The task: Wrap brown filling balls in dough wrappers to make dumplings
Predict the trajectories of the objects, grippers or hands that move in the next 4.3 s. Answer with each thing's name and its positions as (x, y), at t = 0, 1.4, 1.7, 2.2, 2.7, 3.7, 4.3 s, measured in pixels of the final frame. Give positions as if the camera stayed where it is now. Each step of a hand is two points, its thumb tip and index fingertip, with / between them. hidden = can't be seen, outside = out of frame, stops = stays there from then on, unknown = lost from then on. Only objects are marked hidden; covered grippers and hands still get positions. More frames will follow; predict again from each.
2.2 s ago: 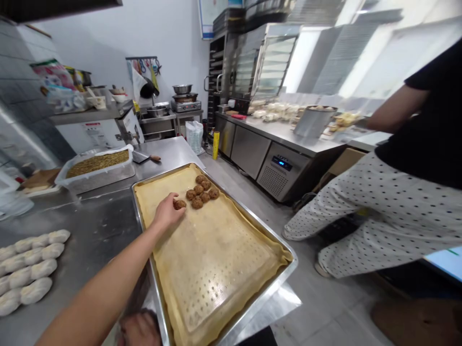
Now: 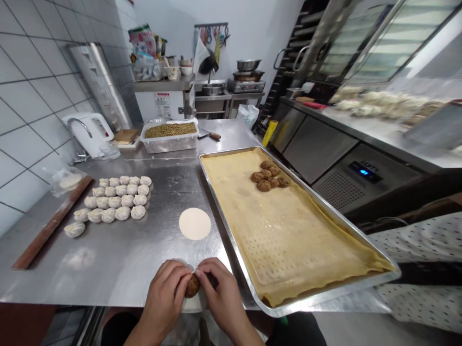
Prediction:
brown filling ball: (191, 285) (195, 291) (195, 293) stops
left hand: (186, 277)/(192, 276) (188, 284)/(197, 280) (191, 286)/(201, 278) (191, 287)/(200, 285) (187, 289)/(195, 290) (189, 291)/(198, 286) (190, 294)/(200, 283)
right hand: (200, 270)/(196, 276) (202, 281)/(196, 280) (204, 285)/(196, 281) (204, 289)/(199, 283) (203, 284)/(198, 288) (202, 287)/(196, 286) (203, 293)/(192, 288)

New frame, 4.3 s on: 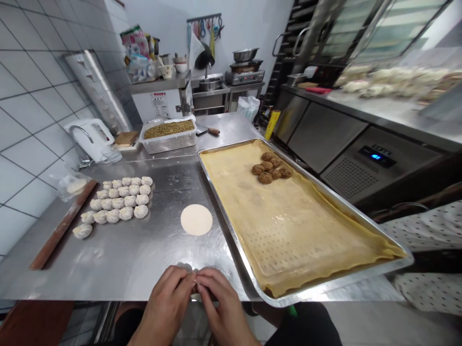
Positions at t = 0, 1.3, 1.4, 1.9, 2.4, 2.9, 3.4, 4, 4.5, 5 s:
brown filling ball: (195, 287) (198, 290) (197, 291) (197, 291) (198, 291) hidden hidden (207, 326) (210, 340) hidden
white dough wrapper: (196, 295) (201, 293) (202, 294) (197, 293) (198, 288) (198, 298) (199, 295) (215, 334) outside outside
left hand: (191, 286)/(200, 275) (191, 285)/(199, 283) (191, 286)/(198, 286) (191, 287)/(199, 286) (191, 289)/(198, 290) (192, 288)/(201, 282) (193, 288)/(202, 285) (199, 323)/(210, 321) (201, 342)/(214, 332) outside/(219, 327)
right hand: (202, 284)/(192, 281) (203, 292)/(196, 281) (201, 295)/(193, 282) (203, 288)/(195, 285) (205, 281)/(200, 290) (203, 286)/(195, 286) (207, 287)/(198, 287) (211, 292)/(197, 303) (210, 304)/(202, 317) (217, 297)/(201, 315)

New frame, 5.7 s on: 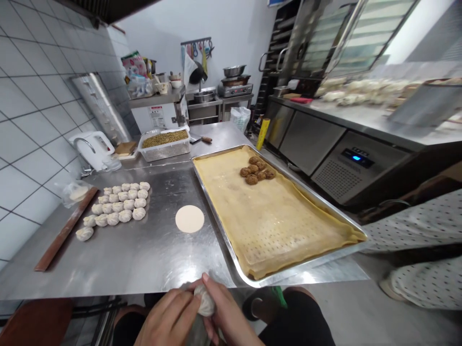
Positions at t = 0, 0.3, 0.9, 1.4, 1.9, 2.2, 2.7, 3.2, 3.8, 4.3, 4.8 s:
white dough wrapper: (204, 301) (205, 303) (205, 304) (164, 263) (109, 228) (109, 229) (104, 231) stops
white dough wrapper: (189, 219) (189, 219) (189, 219) (189, 219) (184, 216) (184, 249) (184, 268) (185, 275) (183, 276) (147, 259) (185, 275)
white dough wrapper: hidden hidden hidden hidden (188, 216) (187, 249) (189, 267) (189, 275) (189, 275) (195, 231) (198, 227)
left hand: (190, 314)/(202, 300) (191, 315)/(203, 300) (187, 312)/(200, 296) (159, 266)/(153, 250) (100, 228)/(90, 223) (97, 229)/(92, 224) (179, 276)/(185, 271) (189, 274)/(191, 274) (178, 268)/(177, 264) (133, 255)/(134, 255) (173, 270)/(176, 260)
right hand: (204, 272)/(190, 290) (206, 270)/(195, 298) (201, 270)/(194, 296) (190, 261)/(186, 256) (183, 212)/(190, 203) (180, 243)/(183, 230) (191, 264)/(188, 252) (196, 284)/(186, 269) (186, 267)/(184, 260) (202, 229)/(205, 222) (187, 253)/(185, 260)

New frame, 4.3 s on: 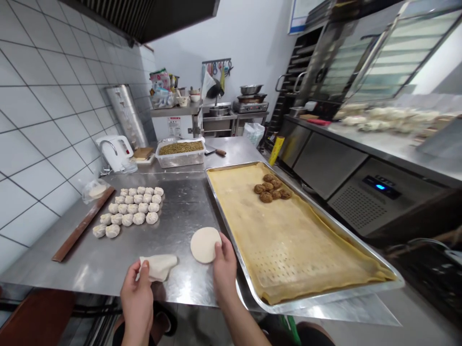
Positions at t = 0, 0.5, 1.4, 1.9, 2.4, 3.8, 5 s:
white dough wrapper: (158, 266) (196, 288) hidden hidden (203, 294) hidden (199, 292)
brown filling ball: (266, 197) (266, 197) (266, 197) (266, 197) (266, 197) (263, 213) (199, 284)
left hand: (149, 261)/(147, 260) (187, 282)/(189, 271) unknown
right hand: (217, 243)/(218, 236) (202, 266)/(198, 273) unknown

